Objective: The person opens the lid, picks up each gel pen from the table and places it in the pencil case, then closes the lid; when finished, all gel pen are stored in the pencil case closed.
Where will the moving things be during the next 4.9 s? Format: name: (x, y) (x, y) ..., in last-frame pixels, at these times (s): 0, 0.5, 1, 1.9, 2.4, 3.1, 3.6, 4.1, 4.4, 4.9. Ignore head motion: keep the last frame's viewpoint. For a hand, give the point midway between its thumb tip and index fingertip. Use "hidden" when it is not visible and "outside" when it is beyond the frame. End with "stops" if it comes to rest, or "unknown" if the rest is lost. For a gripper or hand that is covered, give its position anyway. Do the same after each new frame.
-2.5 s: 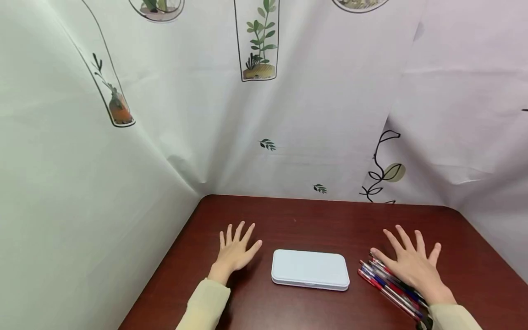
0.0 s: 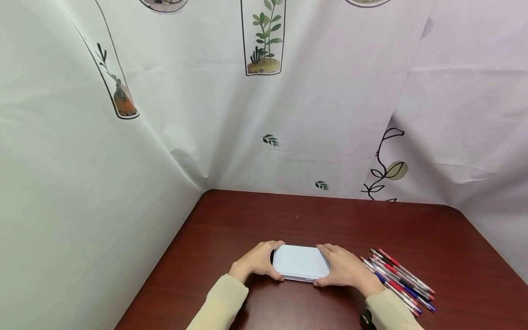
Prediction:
pale blue pencil case: (308, 264) (309, 264) (310, 263) (312, 262) (313, 256) stops
right hand: (314, 267) (314, 268) (315, 266) (326, 251) (343, 229) (341, 230) (344, 230) (361, 235) (375, 244) (395, 258)

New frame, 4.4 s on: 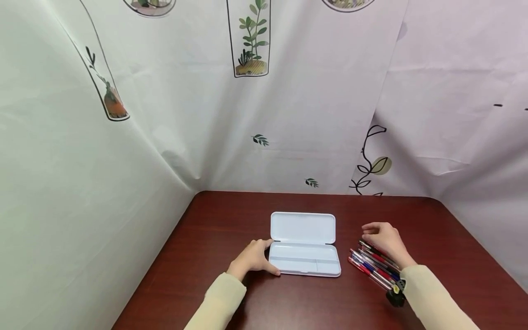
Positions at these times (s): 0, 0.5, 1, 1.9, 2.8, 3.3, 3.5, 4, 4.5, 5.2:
red gel pen: (393, 257) (393, 257) (385, 251) (381, 247) (360, 247) (348, 249) (341, 250) (325, 249) (313, 246) (303, 254)
right hand: (363, 236) (382, 249) (384, 253) (378, 251) (355, 252) (344, 253) (337, 254) (319, 252) (306, 250) (296, 257)

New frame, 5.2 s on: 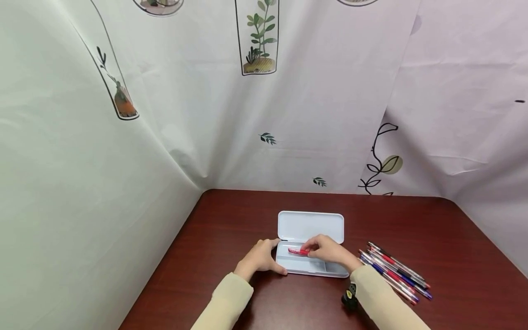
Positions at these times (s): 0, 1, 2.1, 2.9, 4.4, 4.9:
black gel pen: (397, 262) (397, 262) (397, 262) (397, 262) (397, 262) (387, 255)
right hand: (303, 257) (309, 251) (326, 247) (344, 251) (384, 256) (388, 258)

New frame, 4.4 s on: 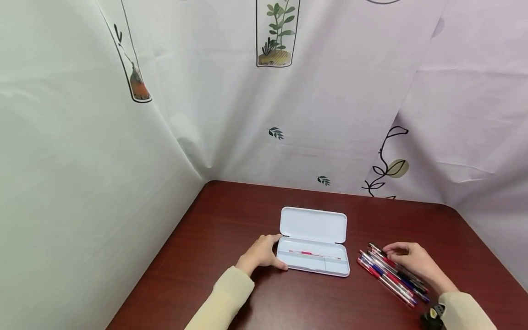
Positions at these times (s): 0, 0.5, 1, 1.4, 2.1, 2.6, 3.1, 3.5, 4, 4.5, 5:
black gel pen: (389, 257) (390, 257) (389, 257) (390, 256) (388, 253) (379, 250) (370, 252) (362, 252) (351, 249) (341, 246) (331, 246)
right hand: (386, 258) (390, 260) (389, 261) (390, 260) (385, 256) (375, 254) (368, 254) (361, 254) (349, 251) (338, 250) (327, 249)

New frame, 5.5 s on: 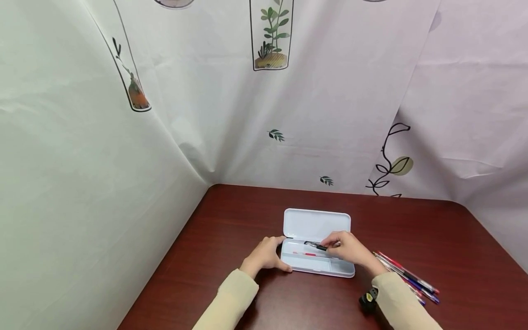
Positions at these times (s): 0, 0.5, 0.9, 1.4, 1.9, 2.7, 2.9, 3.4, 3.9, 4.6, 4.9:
black gel pen: (327, 248) (319, 249) stops
right hand: (322, 252) (315, 253) (312, 255) (313, 249) (318, 248) (330, 245) (333, 246) (341, 249) (353, 250) (373, 253) (380, 256)

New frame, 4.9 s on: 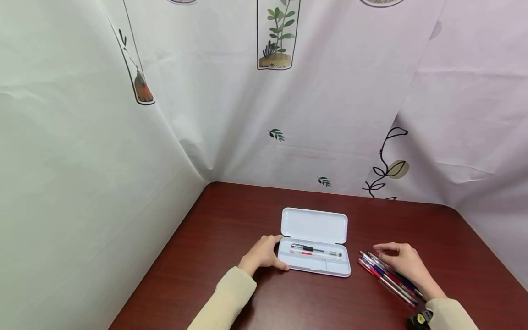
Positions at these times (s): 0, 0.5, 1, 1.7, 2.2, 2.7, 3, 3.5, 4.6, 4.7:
red gel pen: (401, 270) (401, 270) (391, 261) (395, 263) (392, 261) (384, 255) (381, 256) (370, 252) (342, 248) (340, 247)
right hand: (377, 256) (386, 262) (390, 264) (390, 265) (388, 264) (380, 258) (376, 258) (366, 254) (338, 251) (335, 250)

